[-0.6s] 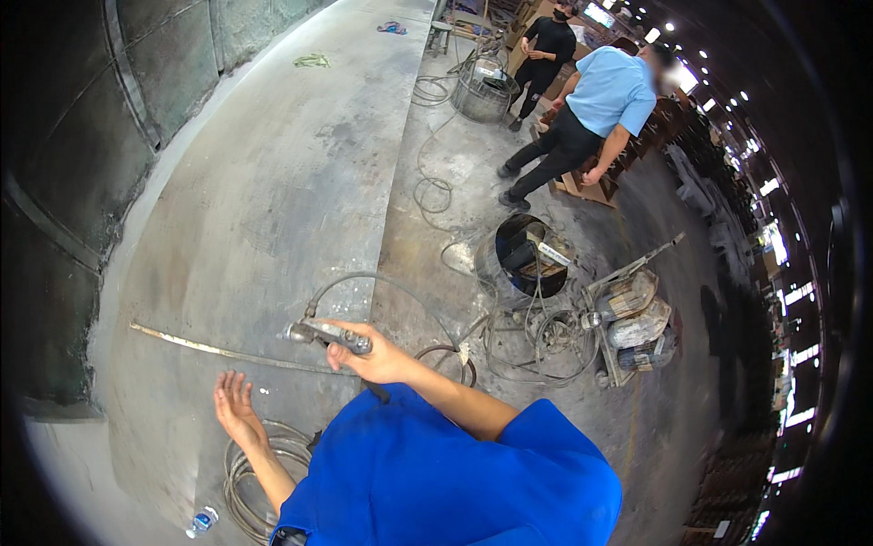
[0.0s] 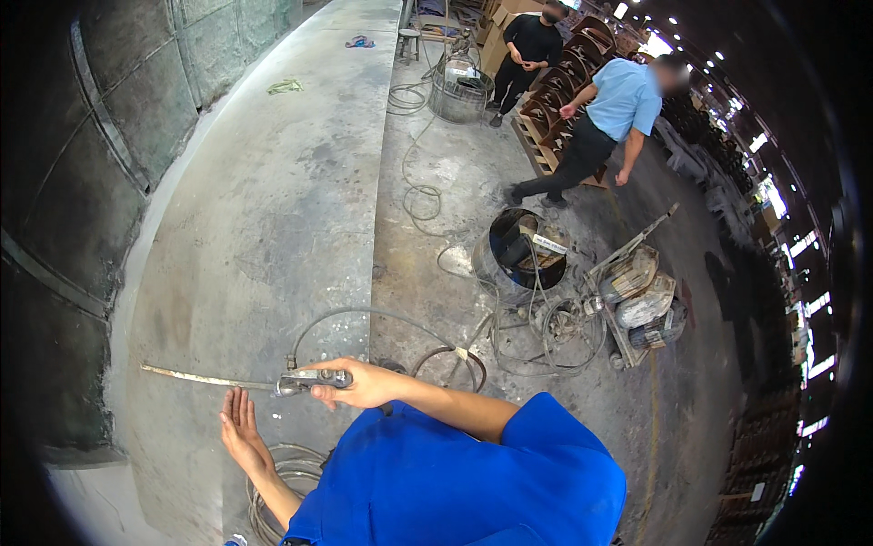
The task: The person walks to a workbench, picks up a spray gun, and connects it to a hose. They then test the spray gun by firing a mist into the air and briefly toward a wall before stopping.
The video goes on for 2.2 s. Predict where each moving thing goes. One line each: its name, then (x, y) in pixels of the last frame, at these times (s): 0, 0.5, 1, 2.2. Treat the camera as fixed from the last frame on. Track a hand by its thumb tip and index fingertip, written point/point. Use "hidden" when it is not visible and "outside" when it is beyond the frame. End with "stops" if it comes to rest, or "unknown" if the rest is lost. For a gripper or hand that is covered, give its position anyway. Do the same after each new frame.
metal spray gun with attached hose: (312, 379) (313, 380) (332, 368) (569, 335)
left hand: (217, 414)/(229, 392) (224, 409)/(238, 389) (282, 389)/(297, 406) (574, 324)/(570, 327)
right hand: (311, 395)/(291, 378) (311, 394)/(293, 378) (326, 386)/(310, 362) (626, 431)/(623, 431)

